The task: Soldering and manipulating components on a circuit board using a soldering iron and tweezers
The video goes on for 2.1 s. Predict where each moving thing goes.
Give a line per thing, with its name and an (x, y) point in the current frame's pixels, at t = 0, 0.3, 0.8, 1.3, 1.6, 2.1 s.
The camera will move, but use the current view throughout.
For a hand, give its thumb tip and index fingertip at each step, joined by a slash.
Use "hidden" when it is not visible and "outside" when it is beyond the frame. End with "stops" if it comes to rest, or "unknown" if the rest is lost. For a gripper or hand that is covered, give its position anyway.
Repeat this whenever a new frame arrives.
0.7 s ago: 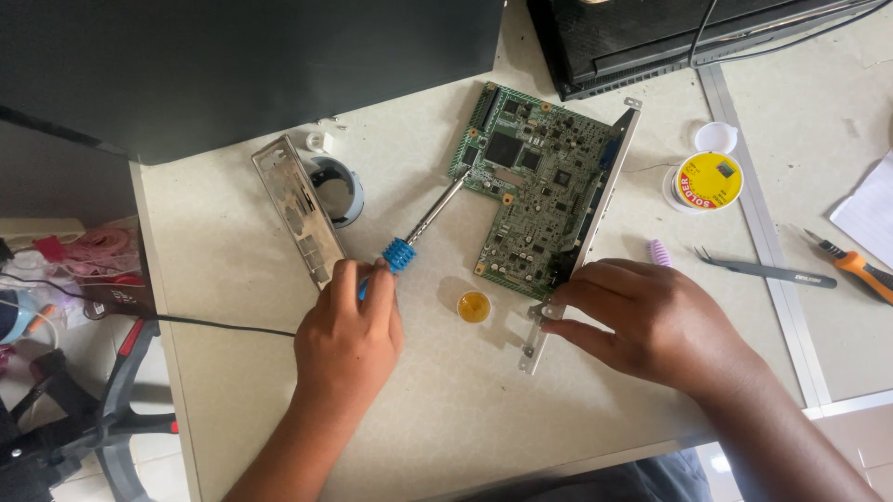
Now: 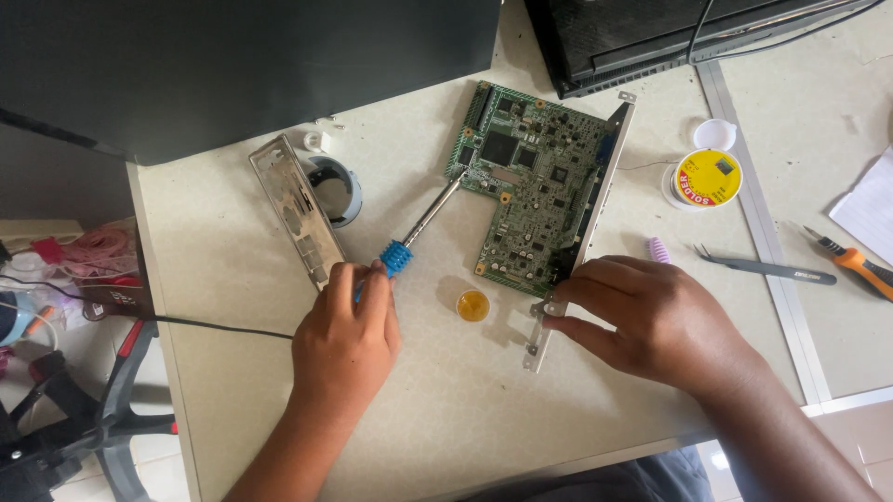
blue-handled soldering iron: (400, 252) (399, 252) (398, 253) (397, 254) (392, 254) (378, 254)
left hand: (382, 278)/(380, 278) (380, 278)/(378, 276) (380, 279)/(375, 280) (379, 283)/(375, 276) (375, 284)/(369, 280) (361, 286)/(353, 282)
right hand: (548, 319)/(556, 292) (548, 321)/(559, 294) (548, 320)/(556, 292) (549, 317)/(558, 290) (550, 316)/(561, 291) (597, 310)/(595, 289)

